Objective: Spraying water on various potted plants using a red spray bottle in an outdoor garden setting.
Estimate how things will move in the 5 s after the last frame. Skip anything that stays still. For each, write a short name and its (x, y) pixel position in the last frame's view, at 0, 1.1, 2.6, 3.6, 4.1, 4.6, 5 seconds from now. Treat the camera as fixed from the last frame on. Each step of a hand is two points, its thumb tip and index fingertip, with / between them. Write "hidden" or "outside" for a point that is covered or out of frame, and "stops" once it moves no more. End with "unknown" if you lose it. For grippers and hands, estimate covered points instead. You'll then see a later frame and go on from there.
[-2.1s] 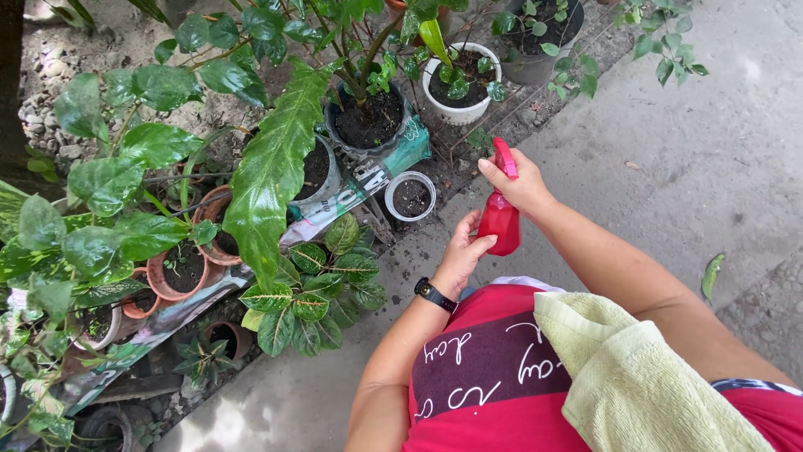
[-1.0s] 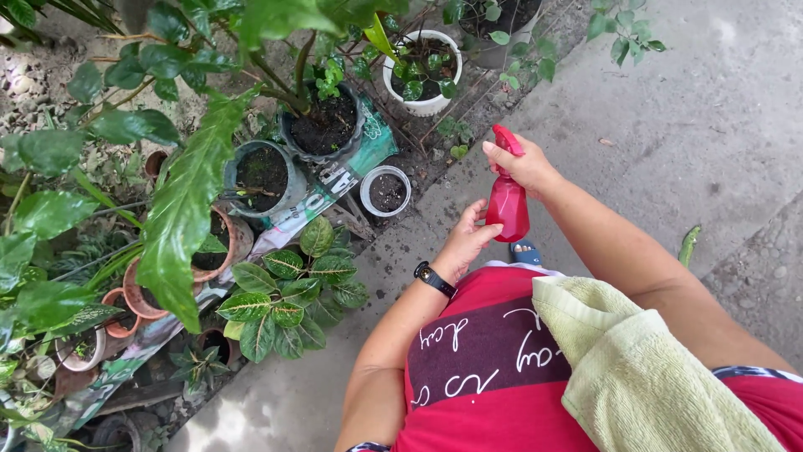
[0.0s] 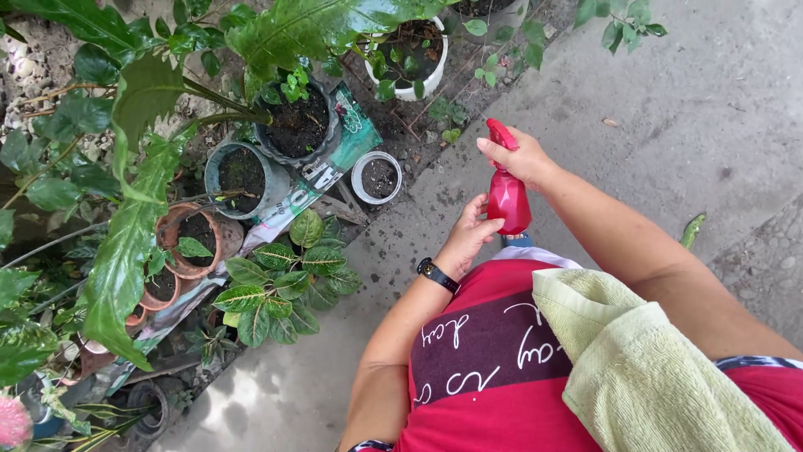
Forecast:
red spray bottle: (508, 188) (503, 182) (499, 194) (510, 183) (494, 187) (490, 193) (490, 194)
left hand: (501, 219)/(486, 194) (499, 211)/(485, 186) (495, 215)/(487, 190) (505, 212)/(497, 183) (491, 216)/(483, 188) (487, 218)/(481, 193) (485, 216)/(479, 193)
right hand: (480, 142)/(485, 144) (468, 144)/(476, 140) (453, 174)/(464, 164) (484, 145)/(496, 133) (465, 151)/(477, 138) (463, 152)/(482, 143) (464, 149)/(483, 149)

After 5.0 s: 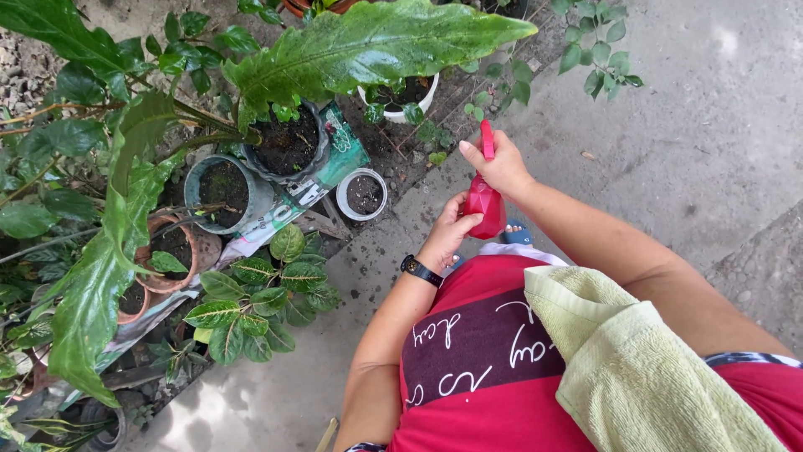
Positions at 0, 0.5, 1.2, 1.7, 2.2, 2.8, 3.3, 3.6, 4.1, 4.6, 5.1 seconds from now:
red spray bottle: (486, 192) (491, 198) (507, 211) (510, 214) (512, 219) (508, 221) (498, 221) (498, 221) (505, 212) (520, 198) (532, 191)
left hand: (480, 213)/(474, 191) (485, 218)/(482, 199) (498, 229)/(498, 211) (500, 230)/(499, 211) (503, 235)/(502, 217) (499, 236)/(499, 219) (492, 235)/(493, 219) (492, 235)/(493, 218) (496, 231)/(495, 210) (505, 233)/(496, 198) (511, 230)/(504, 194)
right hand: (462, 146)/(480, 147) (468, 155)/(481, 158) (491, 167)/(502, 167) (498, 172)/(510, 170) (503, 173)/(513, 175) (497, 175)/(506, 178) (478, 182)/(490, 181) (477, 184)/(490, 179) (484, 175)/(495, 169) (505, 162)/(514, 148) (515, 158)/(525, 144)

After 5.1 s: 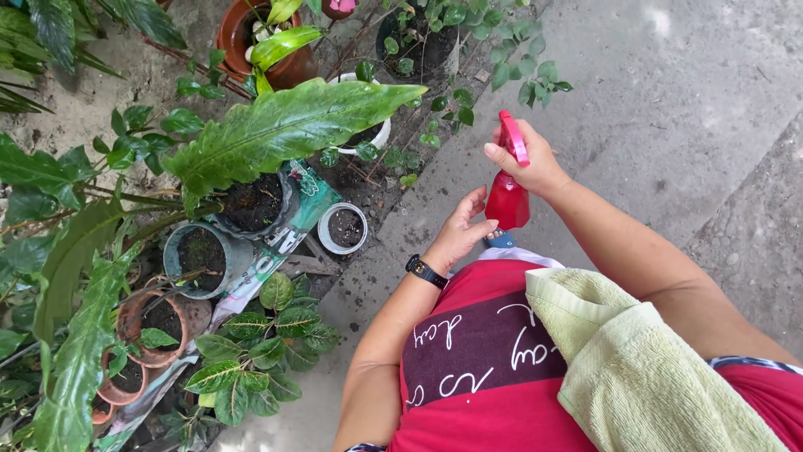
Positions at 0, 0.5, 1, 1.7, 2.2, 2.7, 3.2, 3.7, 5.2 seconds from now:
red spray bottle: (509, 181) (542, 180) (555, 178) (567, 178) (571, 185) (585, 187) (596, 194) (601, 202) (605, 211)
left hand: (496, 221)/(486, 186) (517, 221)/(511, 189) (528, 219)/(523, 187) (532, 221)/(528, 189) (532, 219)/(528, 189) (531, 220)/(528, 190) (532, 220)/(529, 190) (535, 213)/(532, 182) (553, 200)/(551, 171)
right hand: (488, 150)/(497, 134) (522, 146)/(529, 130) (532, 143)/(538, 128) (547, 136)/(552, 126) (542, 151)/(546, 139) (556, 156)/(560, 142) (569, 160)/(576, 152) (573, 168)/(581, 158) (572, 184)/(580, 173)

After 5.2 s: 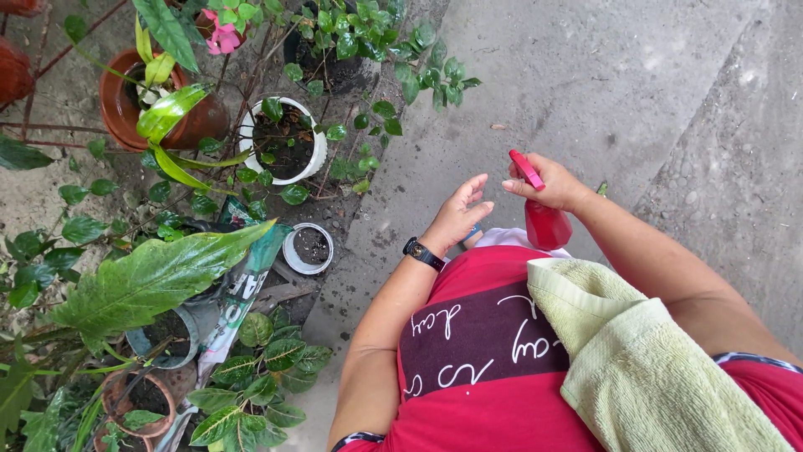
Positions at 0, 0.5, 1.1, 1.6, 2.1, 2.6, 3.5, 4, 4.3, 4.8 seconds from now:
red spray bottle: (542, 207) (536, 216) (507, 225) (492, 237) (494, 250) (499, 225) (546, 180) (550, 182) (554, 184) (560, 188)
left hand: (492, 205)/(485, 175) (483, 214)/(477, 184) (461, 231)/(456, 202) (443, 240)/(439, 212) (441, 246)/(437, 216) (444, 236)/(440, 207) (487, 194)/(477, 168) (492, 189)/(483, 165) stops
right hand: (505, 187)/(513, 172) (495, 199)/(504, 187) (471, 208)/(481, 189) (453, 215)/(466, 201) (454, 228)/(467, 213) (466, 193)/(478, 180) (506, 160)/(510, 144) (508, 168)/(513, 151) (509, 173)/(512, 153) (514, 179)/(520, 162)

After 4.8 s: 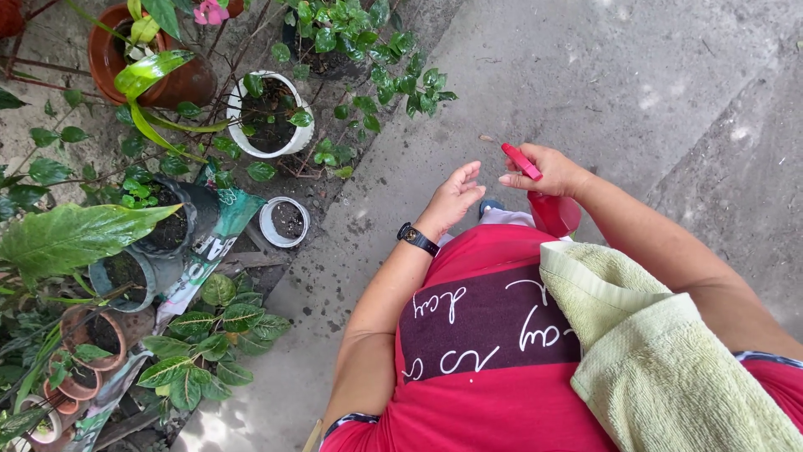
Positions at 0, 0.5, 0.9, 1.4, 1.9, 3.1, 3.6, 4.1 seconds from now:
red spray bottle: (546, 196) (547, 199) (541, 201) (534, 202) (506, 201) (456, 179) (438, 186) (421, 196)
left hand: (483, 188)/(477, 162) (480, 189)/(475, 165) (477, 192)/(474, 167) (474, 195)/(472, 173) (470, 205)/(458, 169) (463, 169)/(421, 137) (437, 165)/(408, 135) (417, 153)/(398, 143)
right hand: (503, 182)/(510, 166) (503, 193)/(509, 176) (494, 198)/(503, 181) (485, 199)/(498, 181) (460, 196)/(469, 174) (434, 193)/(420, 129) (438, 226)/(431, 173) (422, 236)/(423, 186)

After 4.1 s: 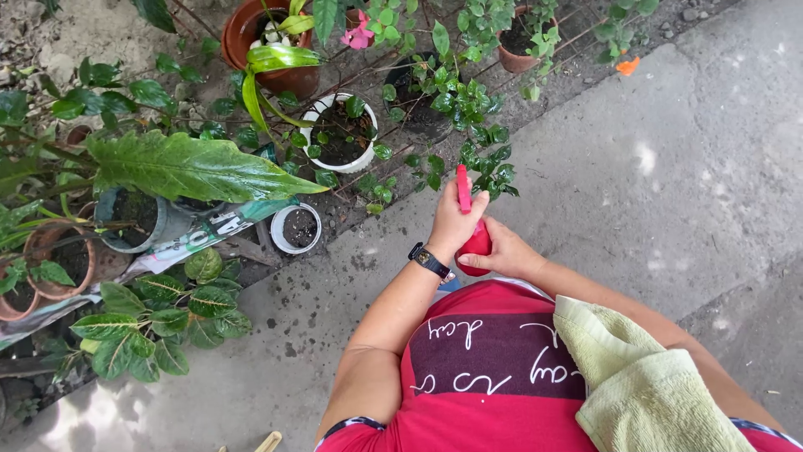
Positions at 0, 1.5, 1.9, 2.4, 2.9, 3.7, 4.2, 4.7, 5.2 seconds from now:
red spray bottle: (470, 230) (459, 237) (447, 246) (436, 242) (430, 242) (433, 233) (436, 230) (434, 206) (443, 192)
left hand: (486, 194)/(468, 180) (471, 206)/(461, 188) (453, 214)/(441, 195) (439, 215)/(425, 196) (430, 215)/(416, 194) (438, 208)/(426, 187) (443, 206)/(432, 184) (441, 178)/(430, 155) (451, 164)/(439, 138)
right hand: (461, 262)/(472, 223) (459, 272)/(458, 230) (451, 279)/(441, 237) (443, 279)/(436, 235) (436, 279)/(427, 235) (437, 269)/(425, 224) (441, 266)/(430, 222) (439, 243)/(429, 200) (447, 229)/(438, 187)

